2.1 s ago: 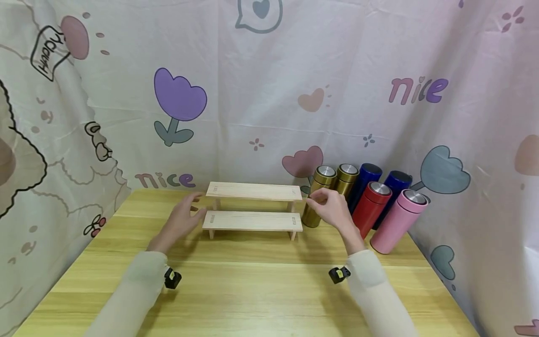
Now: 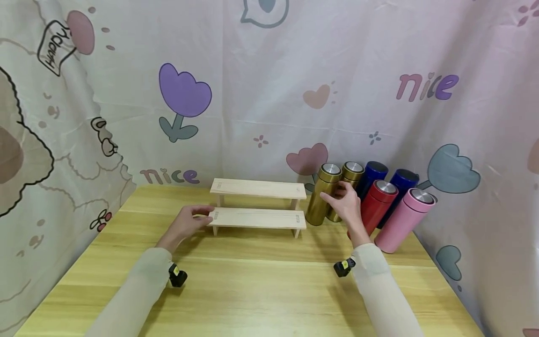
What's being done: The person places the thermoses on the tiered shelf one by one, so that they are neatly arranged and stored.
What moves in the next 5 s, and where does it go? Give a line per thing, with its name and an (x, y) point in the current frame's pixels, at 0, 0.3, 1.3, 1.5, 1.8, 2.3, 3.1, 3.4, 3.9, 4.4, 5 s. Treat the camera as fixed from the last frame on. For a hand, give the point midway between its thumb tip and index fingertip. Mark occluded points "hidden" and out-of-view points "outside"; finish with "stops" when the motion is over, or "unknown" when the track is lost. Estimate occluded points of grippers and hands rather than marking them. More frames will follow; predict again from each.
gold thermos: (323, 194) (323, 194) (323, 194) (323, 194) (321, 194) (322, 191) (330, 179) (330, 173) (325, 166) (311, 164) (295, 160)
right hand: (327, 188) (326, 187) (324, 186) (324, 187) (323, 187) (325, 182) (333, 169) (335, 163) (328, 157) (313, 155) (296, 151)

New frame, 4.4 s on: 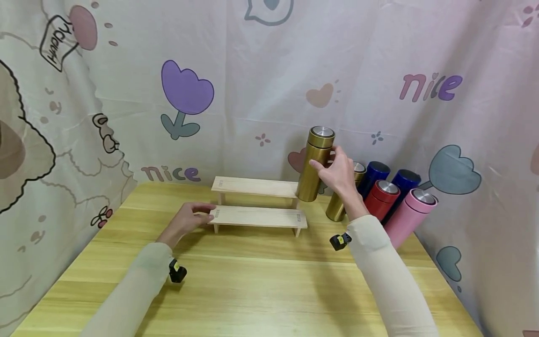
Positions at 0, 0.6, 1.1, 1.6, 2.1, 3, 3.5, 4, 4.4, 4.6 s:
gold thermos: (314, 164) (297, 159) (283, 158) (273, 156) (259, 154) (242, 152) (242, 153) (239, 153) stops
right hand: (316, 155) (298, 150) (281, 149) (272, 145) (256, 144) (239, 141) (238, 141) (235, 141) stops

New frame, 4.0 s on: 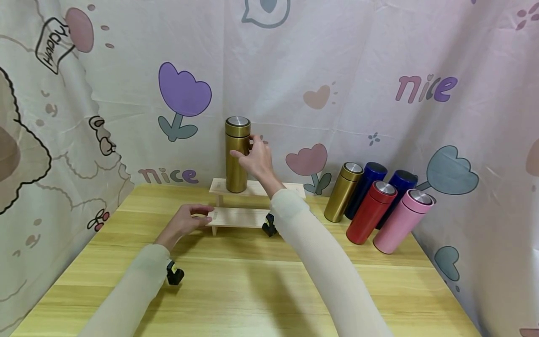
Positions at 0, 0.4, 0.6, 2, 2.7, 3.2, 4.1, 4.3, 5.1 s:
right hand: (233, 143) (231, 143) (231, 143) (231, 143) (232, 142) (240, 144) (272, 149) (281, 151) (314, 156)

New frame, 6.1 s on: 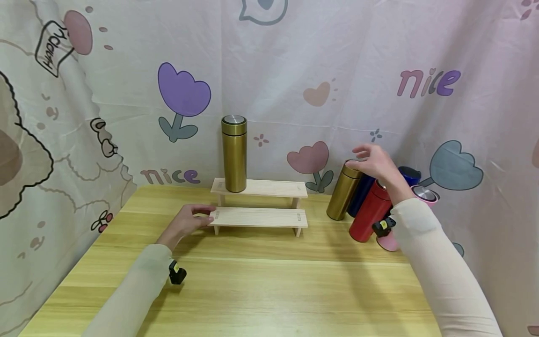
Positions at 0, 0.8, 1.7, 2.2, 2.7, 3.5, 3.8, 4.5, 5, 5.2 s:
gold thermos: (344, 190) (345, 190) (341, 189) (340, 187) (336, 188) (333, 183) (332, 181) (329, 180) (320, 174) (315, 171)
right hand: (346, 157) (355, 165) (347, 169) (341, 173) (336, 174) (330, 165) (329, 162) (325, 158) (318, 153) (311, 151)

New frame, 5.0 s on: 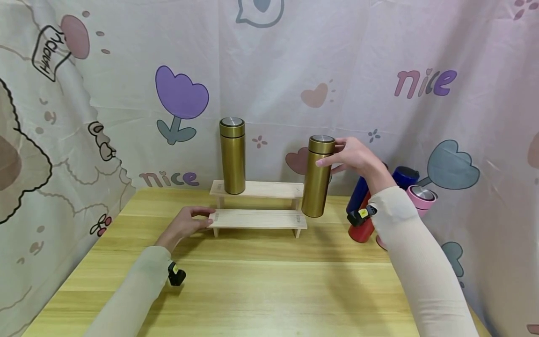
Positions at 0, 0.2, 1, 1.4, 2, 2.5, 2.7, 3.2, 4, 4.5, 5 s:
gold thermos: (318, 176) (313, 173) (286, 157) (276, 154) (267, 157) stops
right hand: (316, 154) (309, 152) (282, 138) (271, 135) (259, 138) stops

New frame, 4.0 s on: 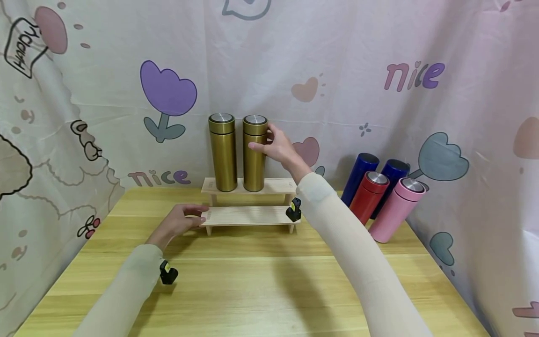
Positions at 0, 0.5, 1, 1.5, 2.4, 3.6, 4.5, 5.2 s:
right hand: (248, 134) (248, 134) (249, 135) (250, 135) (254, 137) (279, 154) (306, 163) (338, 170)

